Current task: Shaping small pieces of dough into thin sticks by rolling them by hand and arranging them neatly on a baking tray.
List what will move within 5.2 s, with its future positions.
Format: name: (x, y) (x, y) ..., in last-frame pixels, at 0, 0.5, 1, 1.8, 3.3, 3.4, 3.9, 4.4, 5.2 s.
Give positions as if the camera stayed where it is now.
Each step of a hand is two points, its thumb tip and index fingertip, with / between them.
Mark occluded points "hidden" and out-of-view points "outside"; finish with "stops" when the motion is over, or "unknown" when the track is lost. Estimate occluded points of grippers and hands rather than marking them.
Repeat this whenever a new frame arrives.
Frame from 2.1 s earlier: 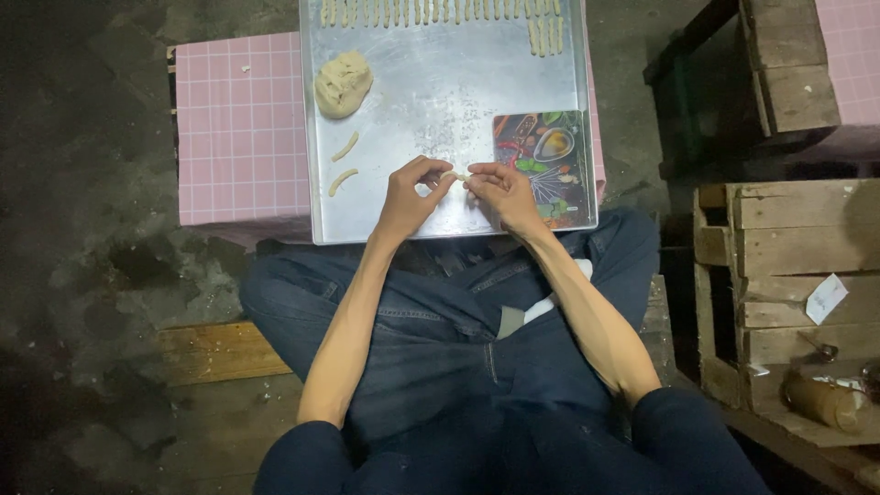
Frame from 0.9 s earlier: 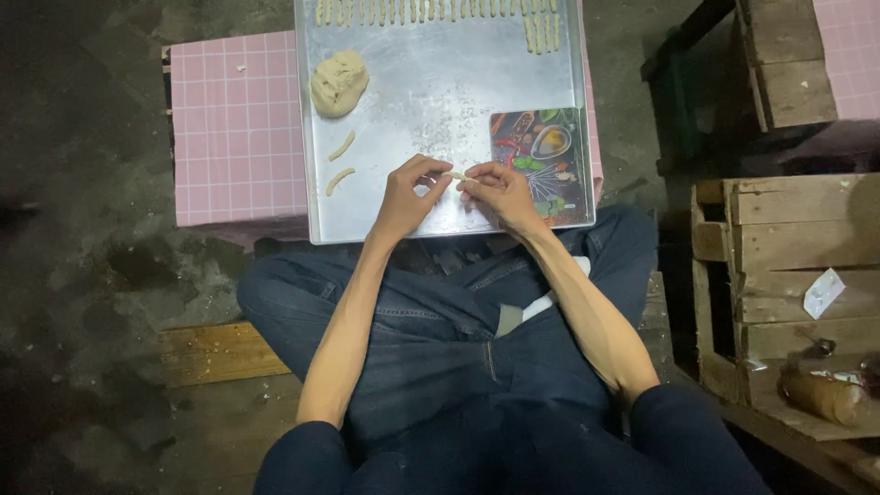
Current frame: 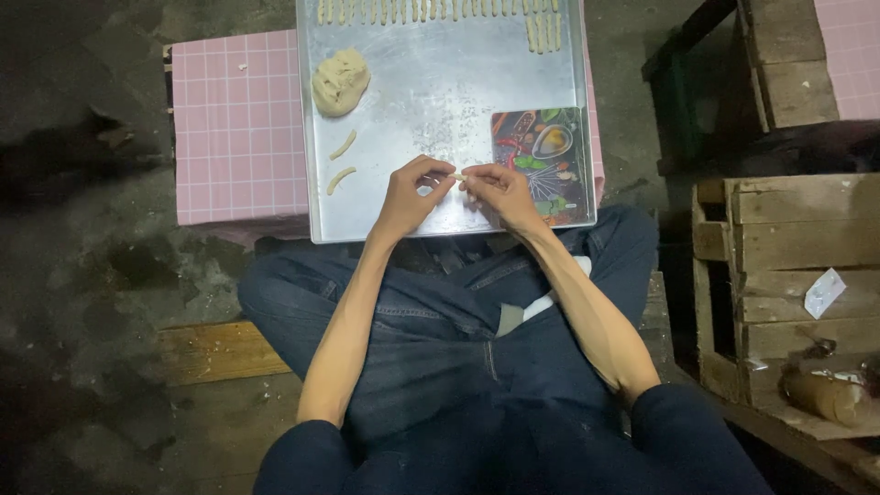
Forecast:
thin dough stick: (458, 176) (459, 178) (459, 179) (458, 181) (506, 140) (504, 140) (501, 116) (504, 72) (502, 53)
left hand: (454, 182)/(454, 171) (456, 183)/(455, 172) (456, 184)/(455, 174) (453, 183)/(452, 174) (500, 148)/(504, 129) (497, 149)/(500, 134) (489, 121)/(493, 101) (494, 70)/(500, 61) (498, 40)/(488, 35)
right hand: (467, 181)/(465, 170) (463, 186)/(465, 173) (463, 188)/(464, 175) (464, 190)/(461, 170) (504, 150)/(492, 143) (502, 152)/(494, 146) (518, 141)/(515, 130) (515, 144)/(515, 130) (507, 149)/(502, 140)

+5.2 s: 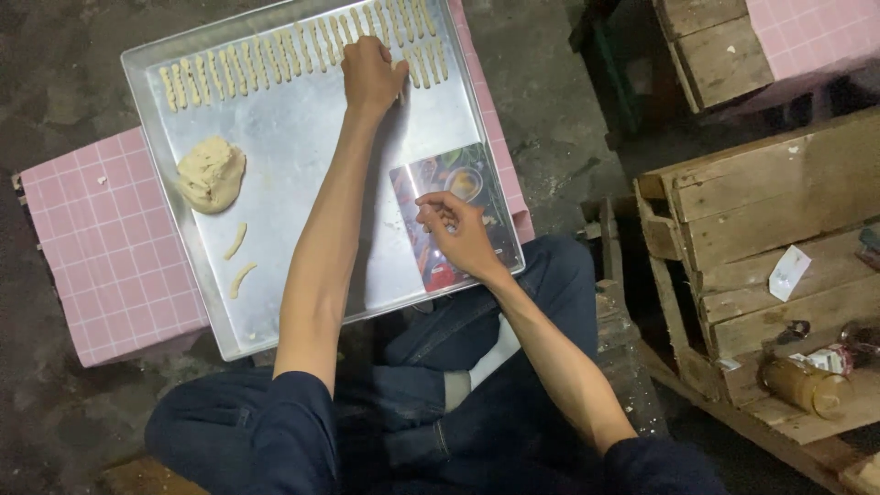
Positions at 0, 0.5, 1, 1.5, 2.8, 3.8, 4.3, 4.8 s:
thin dough stick: (403, 85) (402, 79) (400, 76) (405, 71) (422, 44) stops
thin dough stick: (239, 278) (239, 278) (239, 278) (239, 278) (260, 274) (441, 222) (458, 217) (460, 215)
left hand: (399, 65)/(385, 63) (391, 50)/(388, 54) (383, 49)/(390, 59) (387, 68)/(392, 75) (261, 267)/(256, 265) (370, 258)/(371, 243) stops
right hand: (424, 214)/(418, 203) (424, 221)/(416, 209) (423, 222)/(415, 212) (422, 222)/(415, 213) (416, 240)/(409, 233) (456, 205)/(450, 189) (477, 198)/(473, 192) (456, 217)/(460, 206)

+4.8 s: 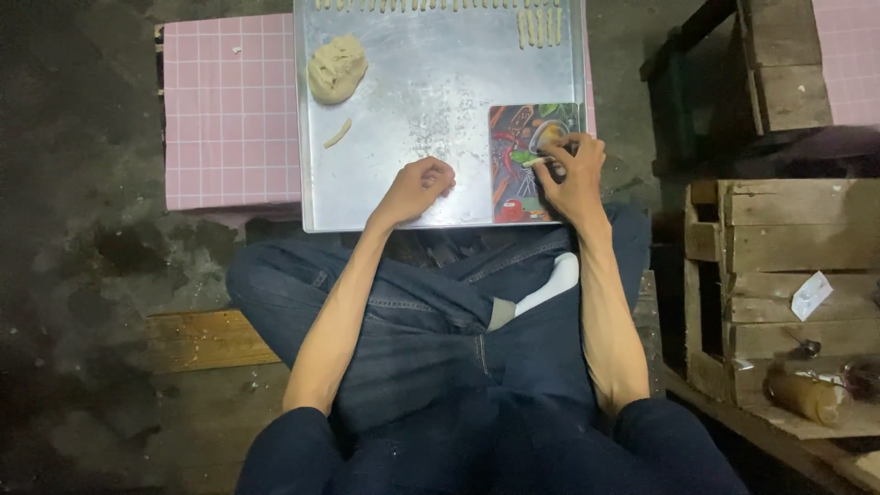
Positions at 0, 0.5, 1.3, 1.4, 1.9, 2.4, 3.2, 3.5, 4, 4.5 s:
thin dough stick: (538, 161) (541, 160) (415, 177) (413, 179) (408, 175) (411, 130) (417, 162) (413, 169) (409, 142) (408, 120)
left hand: (452, 177)/(451, 173) (450, 175)/(451, 171) (379, 146)/(381, 143) (359, 150)/(360, 149) (364, 156)/(361, 153) stops
right hand: (532, 164)/(540, 154) (563, 149)/(553, 138) (424, 173)/(421, 166) (421, 184)/(417, 172) (373, 207)/(407, 177) (380, 134)/(403, 91) (387, 186)/(403, 153) (392, 208)/(414, 176) (370, 147)/(394, 118) (362, 118)/(386, 80)

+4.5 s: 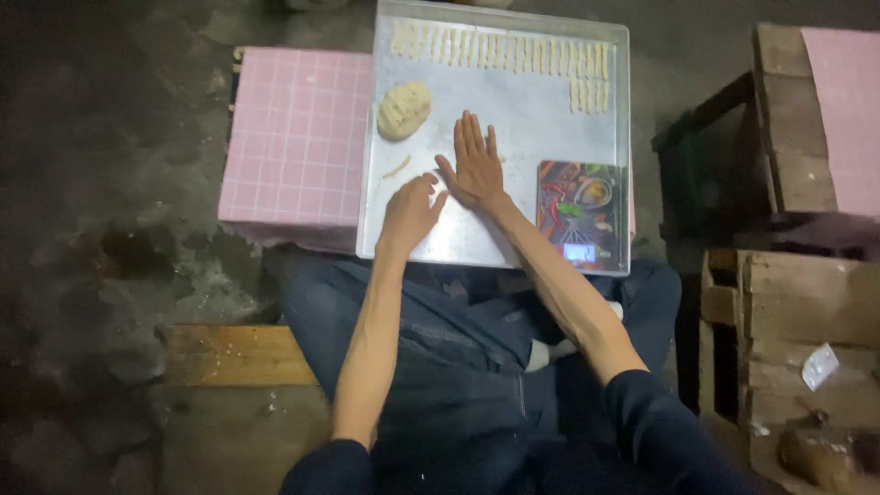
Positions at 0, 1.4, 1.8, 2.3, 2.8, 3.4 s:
thin dough stick: (478, 162) (478, 149) (483, 202) (493, 213) (494, 208) (493, 206)
left hand: (443, 193)/(435, 183) (442, 201)/(432, 194) (442, 200)/(430, 191) (450, 203)/(440, 194) (491, 211)/(486, 214) (488, 207)/(484, 210)
right hand: (437, 154)/(459, 122) (455, 129)/(474, 93) (468, 223)/(483, 187) (488, 251)/(496, 229) (499, 213)/(495, 209) (498, 208)/(493, 203)

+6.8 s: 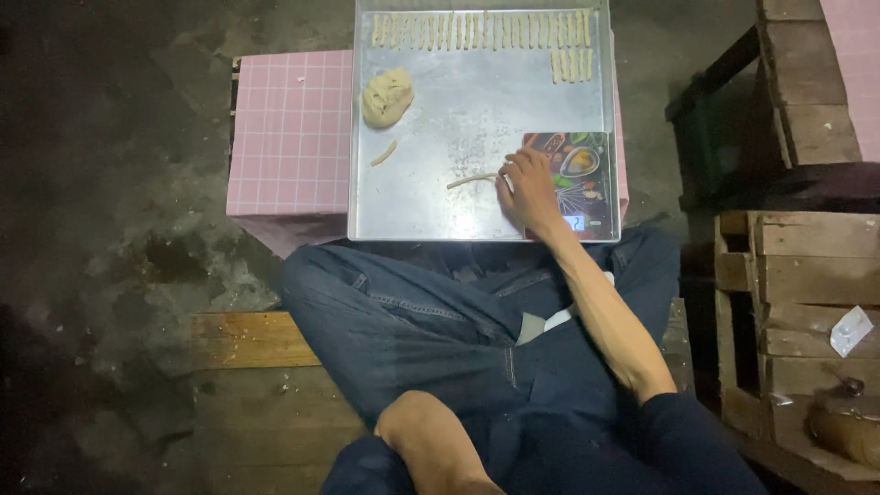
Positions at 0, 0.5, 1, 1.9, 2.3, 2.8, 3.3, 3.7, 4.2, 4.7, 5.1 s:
right hand: (497, 179)/(503, 175) (500, 178)/(498, 169) (497, 175)/(498, 163) (488, 177)/(489, 166) (489, 174)/(492, 165) (479, 182)/(482, 165) (481, 181)/(481, 179) (483, 177)/(479, 178) (484, 177)/(480, 179) (491, 170)/(487, 178) (491, 170)/(486, 172)

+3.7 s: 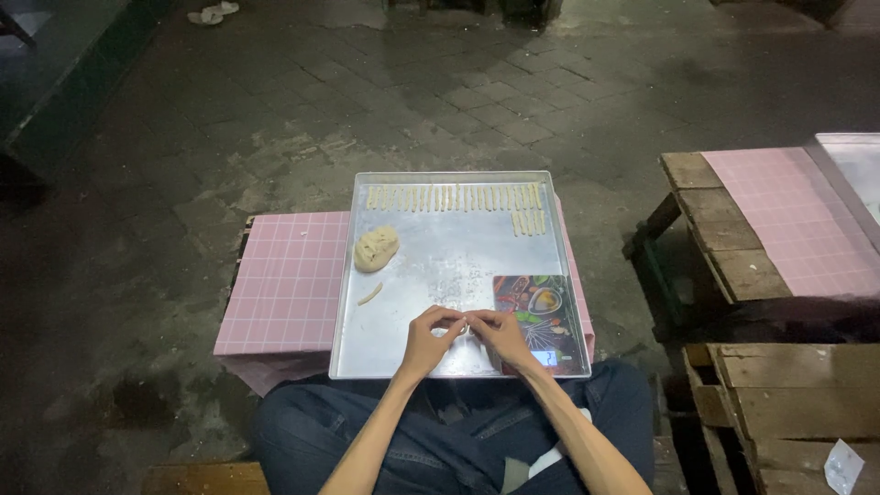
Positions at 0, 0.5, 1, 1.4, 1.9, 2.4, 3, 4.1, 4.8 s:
left hand: (467, 324)/(463, 320) (465, 328)/(465, 315) (473, 343)/(461, 324) (461, 327)/(465, 322) (464, 322)/(462, 320) (461, 320)/(459, 317) (459, 320)/(457, 314) (457, 322)/(456, 315) (453, 316)/(451, 306)

